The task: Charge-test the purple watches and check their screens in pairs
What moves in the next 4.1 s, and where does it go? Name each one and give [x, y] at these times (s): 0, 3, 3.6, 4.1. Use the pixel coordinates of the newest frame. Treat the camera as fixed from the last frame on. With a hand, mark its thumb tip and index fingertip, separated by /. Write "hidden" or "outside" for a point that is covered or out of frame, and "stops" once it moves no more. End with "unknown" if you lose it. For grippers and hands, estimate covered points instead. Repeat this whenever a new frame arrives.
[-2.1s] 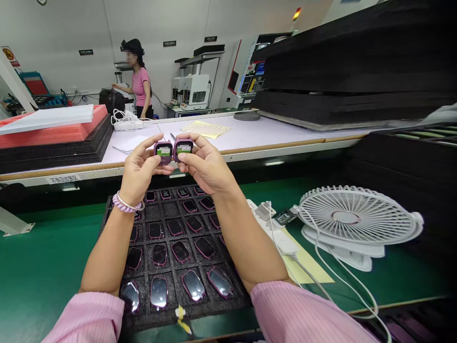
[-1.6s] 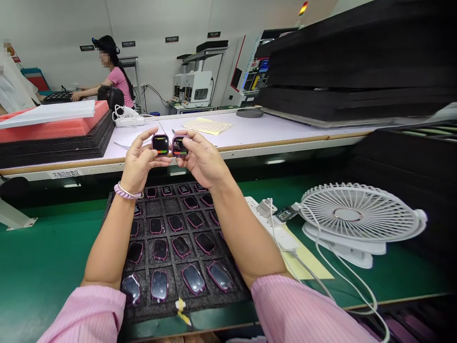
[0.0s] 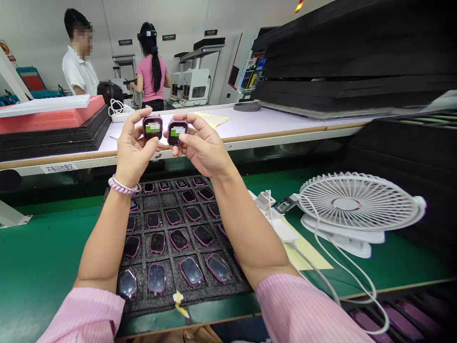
purple smartwatch: [152, 128] hidden [152, 200] hidden
purple smartwatch: [177, 132] [175, 197] [167, 198] hidden
right hand: [173, 136]/[170, 118] [170, 208]/[170, 189] [169, 203]/[164, 188] [200, 193]/[205, 193]

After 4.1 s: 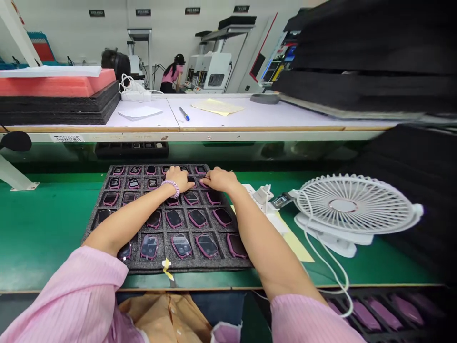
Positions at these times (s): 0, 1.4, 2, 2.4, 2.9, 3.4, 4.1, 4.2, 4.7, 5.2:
purple smartwatch: [191, 181] [145, 183] [143, 182] [143, 183] [144, 183] [145, 183] [124, 168] [127, 169] [137, 176] [140, 178]
purple smartwatch: [206, 181] [157, 179] [157, 178] [157, 178] [158, 178] [158, 178] [171, 166] [171, 166] [166, 172] [165, 173]
left hand: [192, 184]/[186, 181] [150, 186]/[150, 175] [150, 186]/[150, 174] [149, 186]/[150, 173] [150, 187]/[151, 174] [150, 187]/[150, 173] [134, 169]/[127, 157] [135, 171]/[129, 158] [144, 180]/[143, 166] [146, 181]/[145, 168]
right hand: [201, 179]/[206, 180] [161, 183]/[155, 174] [163, 182]/[157, 173] [163, 182]/[156, 173] [163, 183]/[157, 174] [164, 183]/[157, 174] [175, 169]/[173, 158] [175, 169]/[173, 158] [170, 176]/[166, 165] [169, 178]/[164, 168]

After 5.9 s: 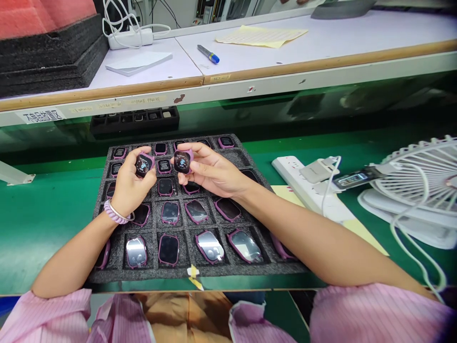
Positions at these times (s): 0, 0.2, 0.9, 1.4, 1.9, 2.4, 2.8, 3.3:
purple smartwatch: [144, 165] [145, 165] [147, 165] [159, 168] [161, 170] [162, 170] [162, 170] [164, 173]
left hand: [153, 169]/[150, 150] [153, 169]/[151, 150] [159, 171]/[152, 151] [163, 173]/[159, 157] [165, 176]/[161, 162] [169, 175]/[160, 162] [168, 180]/[161, 160] [165, 176]/[164, 163]
right hand: [190, 166]/[178, 149] [190, 166]/[178, 149] [181, 168]/[170, 153] [182, 173]/[175, 156] [179, 176]/[174, 159] [179, 179]/[174, 159] [180, 181]/[174, 158] [178, 170]/[175, 160]

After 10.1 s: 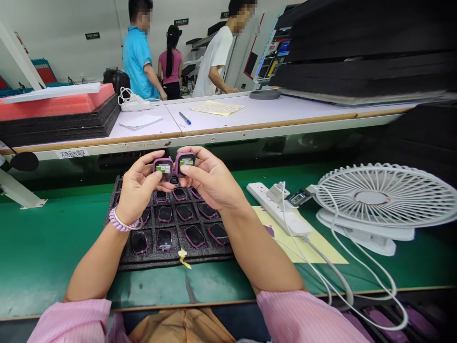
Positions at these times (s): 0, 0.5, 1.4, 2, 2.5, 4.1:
purple smartwatch: [163, 169] [160, 161] [161, 64] [164, 143] [168, 155] [146, 136]
purple smartwatch: [186, 164] [183, 159] [199, 52] [190, 142] [190, 154] [239, 156]
left hand: [166, 171]/[163, 154] [158, 165]/[161, 146] [180, 85]/[160, 40] [177, 155]/[166, 127] [175, 161]/[169, 141] [164, 146]/[156, 131]
right hand: [178, 169]/[180, 154] [181, 153]/[177, 146] [190, 76]/[184, 34] [191, 157]/[182, 127] [189, 160]/[182, 141] [239, 152]/[234, 150]

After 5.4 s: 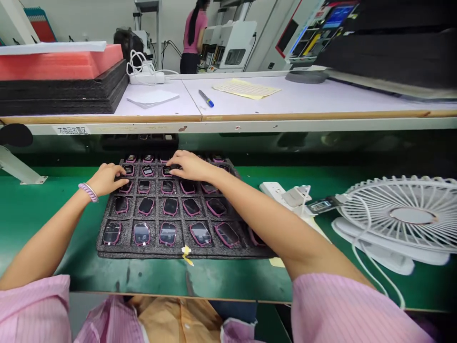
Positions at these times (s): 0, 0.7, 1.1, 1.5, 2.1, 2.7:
purple smartwatch: [125, 186] [125, 186] [128, 186] [128, 172] [158, 173] [154, 176]
purple smartwatch: [144, 186] [144, 186] [144, 186] [150, 172] [170, 179] [171, 181]
left hand: [129, 180]/[126, 176] [129, 190]/[123, 183] [133, 190]/[126, 183] [139, 176]/[136, 165] [164, 178]/[163, 167] [160, 181]/[160, 168]
right hand: [173, 170]/[165, 165] [165, 166]/[155, 169] [144, 190]/[147, 185] [145, 179]/[153, 172] [174, 183]/[166, 169] [175, 184]/[166, 172]

